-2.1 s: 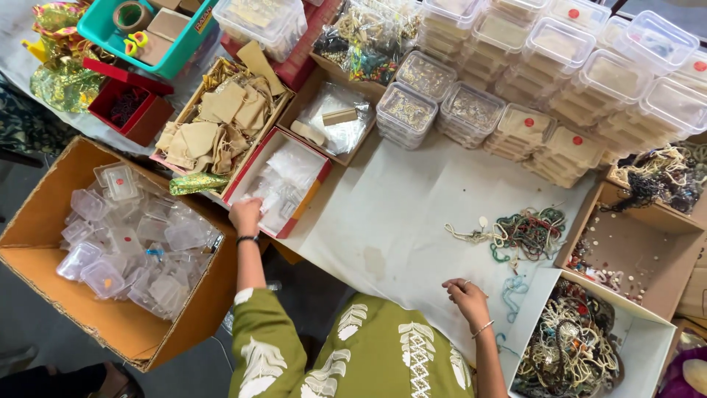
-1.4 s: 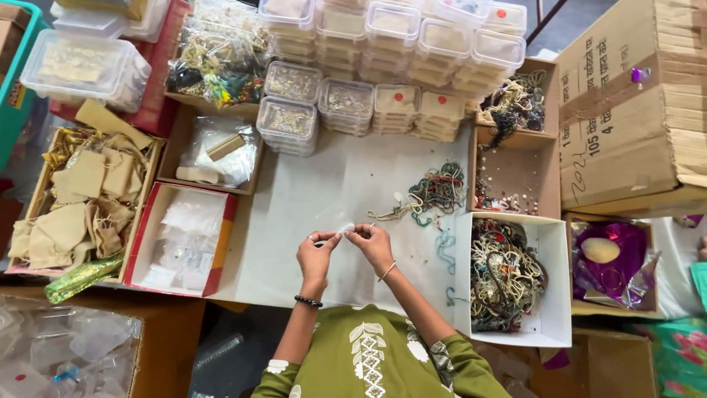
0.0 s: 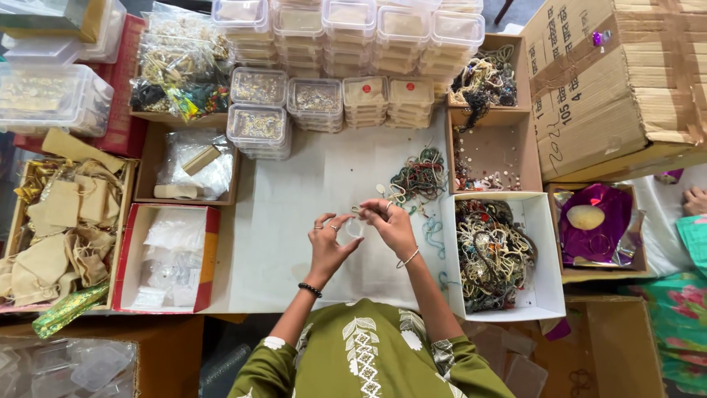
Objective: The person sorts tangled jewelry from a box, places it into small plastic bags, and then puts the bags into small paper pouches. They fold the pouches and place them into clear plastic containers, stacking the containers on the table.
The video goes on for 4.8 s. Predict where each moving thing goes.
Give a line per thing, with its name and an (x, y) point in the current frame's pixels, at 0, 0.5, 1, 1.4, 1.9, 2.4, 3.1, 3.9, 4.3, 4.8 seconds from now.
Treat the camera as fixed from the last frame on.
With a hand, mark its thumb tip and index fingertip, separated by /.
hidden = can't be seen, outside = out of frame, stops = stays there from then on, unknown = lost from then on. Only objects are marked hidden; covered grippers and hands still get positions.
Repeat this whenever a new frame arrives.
small clear zip bag: (355, 228) (364, 221) (357, 222) (364, 220) (345, 221) (338, 228) (341, 242) (359, 230) (386, 224) (367, 237)
beige pouch: hidden hidden hidden hidden hidden hidden hidden (151, 258) (331, 227) (329, 226)
left hand: (362, 241)/(352, 218) (375, 235)/(358, 209) (370, 229)/(352, 212) (357, 222)/(362, 221) (339, 234)/(325, 217) (330, 242)/(328, 229) (276, 256)/(279, 252) (177, 258)/(176, 254) (310, 234)/(302, 223) (347, 230)/(345, 230)
right hand: (368, 211)/(363, 205) (370, 210)/(366, 199) (355, 233)/(360, 208) (369, 218)/(371, 210) (360, 227)/(357, 221) (348, 233)/(347, 225) (346, 235)/(344, 229) (365, 233)/(368, 224) (391, 225)/(400, 215) (376, 236)/(378, 231)

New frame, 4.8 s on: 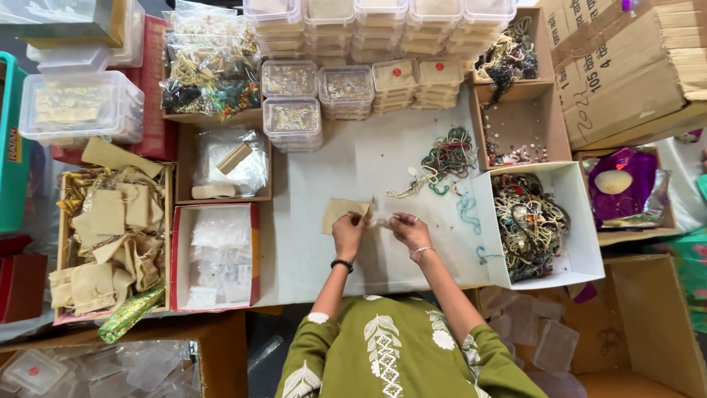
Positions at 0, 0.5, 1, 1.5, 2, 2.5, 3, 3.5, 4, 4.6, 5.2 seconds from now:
beige pouch: (344, 214) (348, 208) (379, 212) (390, 221) (395, 223) (392, 224) (373, 232) (369, 230) (370, 224) (371, 229) (375, 236)
left hand: (363, 217)/(360, 217) (371, 215)/(368, 214) (378, 222)/(376, 218) (385, 238)/(378, 220) (386, 241)/(387, 220) (387, 243)/(383, 233) (364, 261)/(370, 258) (359, 256)/(363, 249) (361, 251)/(365, 243) (357, 246)/(361, 238) (352, 236)/(344, 229)
right hand: (392, 220)/(393, 215) (380, 217)/(379, 212) (388, 214)/(396, 198) (400, 211)/(402, 210) (402, 213)/(406, 213) (402, 215)/(405, 216) (399, 253)/(393, 238) (388, 254)/(385, 248) (387, 243)/(383, 244) (389, 235)/(384, 232) (384, 225)/(388, 217)

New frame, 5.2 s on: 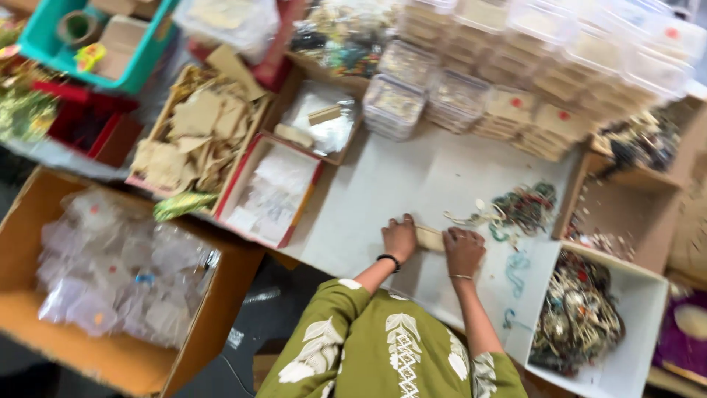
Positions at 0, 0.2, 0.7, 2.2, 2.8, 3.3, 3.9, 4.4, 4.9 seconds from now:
beige pouch: (430, 239) (432, 243) (444, 242) hidden (459, 231) (453, 250) (440, 236) (434, 243) (436, 231)
clear plastic container with red sticker: hidden hidden hidden (150, 296) (404, 205) (458, 245) (442, 231) (439, 238) (438, 228)
left hand: (409, 229)/(404, 218) (414, 232)/(410, 216) (394, 237)/(394, 221) (162, 310)/(146, 307) (372, 201)/(390, 200) (438, 224)/(447, 237) (434, 237)/(436, 222) (421, 227)/(430, 222) (422, 225)/(426, 203)
right hand: (445, 234)/(453, 229) (437, 241)/(443, 234) (447, 250)/(460, 242) unknown

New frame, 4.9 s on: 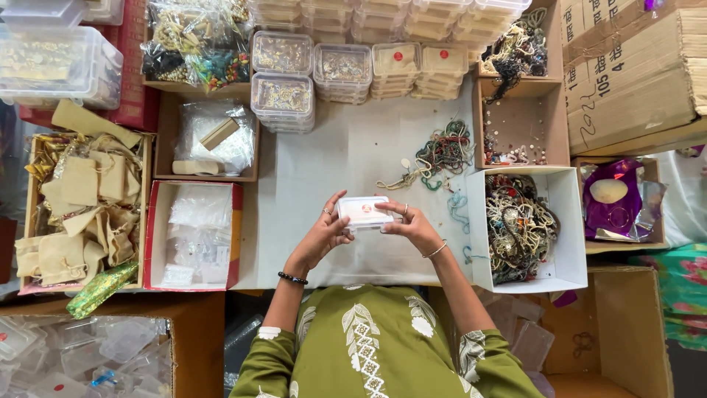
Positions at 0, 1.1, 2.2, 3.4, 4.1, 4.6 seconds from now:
clear plastic container with red sticker: (365, 212) (376, 202) (372, 210) stops
left hand: (347, 217)/(344, 192) (344, 231)/(333, 217) (331, 105)/(344, 95) (410, 114)/(432, 106) (387, 90)/(406, 86) (384, 94)/(404, 102)
right hand: (386, 225)/(377, 207) (383, 218)/(387, 189) (381, 226)/(386, 197) (380, 226)/(387, 214) (381, 225)/(387, 197) (380, 228)/(385, 198)

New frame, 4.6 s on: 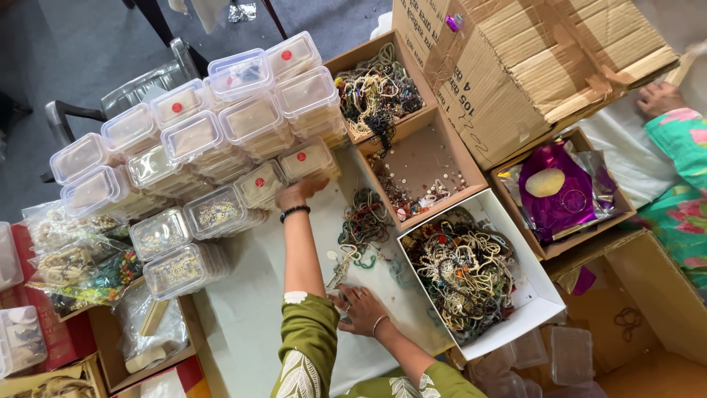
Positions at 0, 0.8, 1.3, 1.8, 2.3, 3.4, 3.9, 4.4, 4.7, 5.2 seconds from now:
clear plastic container with red sticker: (327, 305) (327, 305) (327, 305) (327, 305) (327, 305) (329, 308) (256, 196) (261, 201) stops
cream bead necklace with pendant: (337, 270) (337, 270) (337, 270) (337, 270) (337, 270) (337, 270) (337, 270) (337, 270) (337, 270) (343, 319)
tangled bunch of multicolored bead necklaces: (363, 222) (363, 222) (363, 222) (363, 222) (363, 222) (363, 222) (363, 222) (363, 222) (377, 253) (353, 308)
left hand: (285, 192)/(310, 184) (283, 190)/(307, 182) (343, 194)/(342, 167) (336, 194)/(337, 168) (301, 212)/(299, 214) (286, 289)/(287, 281) (280, 326)/(287, 319) (327, 303)/(304, 290) (344, 308)/(338, 297) (319, 302)/(326, 301)
right hand: (337, 324)/(329, 294) (334, 323)/(325, 293) (332, 320)/(325, 290) (333, 321)/(325, 292) (333, 322)/(326, 293) (340, 326)/(335, 296) (276, 212)/(266, 183) (337, 253)/(331, 232) (376, 296)/(368, 291) (351, 319)/(344, 303)

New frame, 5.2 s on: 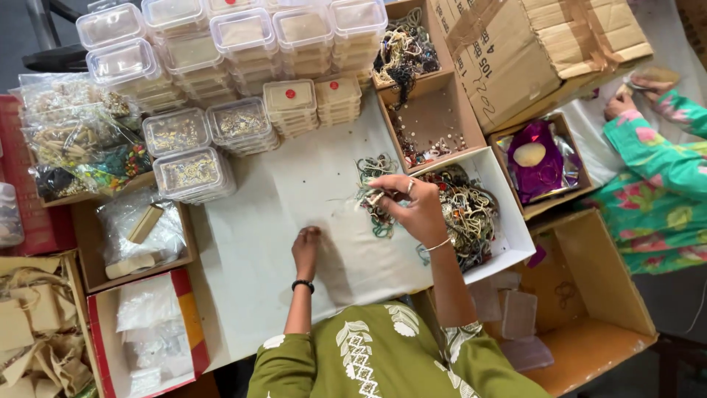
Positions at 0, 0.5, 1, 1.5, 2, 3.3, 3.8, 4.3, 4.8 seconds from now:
cream bead necklace with pendant: (370, 199) (382, 200) (383, 211) (357, 209) (279, 229) (354, 219) (350, 221) (330, 218) (293, 226)
tangled bunch of multicolored bead necklaces: (378, 193) (381, 186) (376, 195) (376, 199) (358, 195) stops
dark green bead strands: hidden (349, 209) (346, 207) (341, 222) (325, 223) (312, 227) stops
left hand: (312, 230)/(317, 232) (295, 242)/(307, 238) (338, 220)/(330, 212) (330, 205)/(339, 208) (263, 226)/(260, 214) (313, 232)/(317, 227) (316, 211)/(322, 215) (321, 238)/(333, 217) (257, 238)/(276, 232)
right hand: (378, 199)/(374, 182) (387, 221)/(381, 210) (392, 205)/(397, 188) (378, 195)/(382, 177) (344, 228)/(338, 211) (399, 211)/(403, 199) (367, 201)/(373, 192) (315, 229)/(300, 211) (316, 228)/(315, 224)

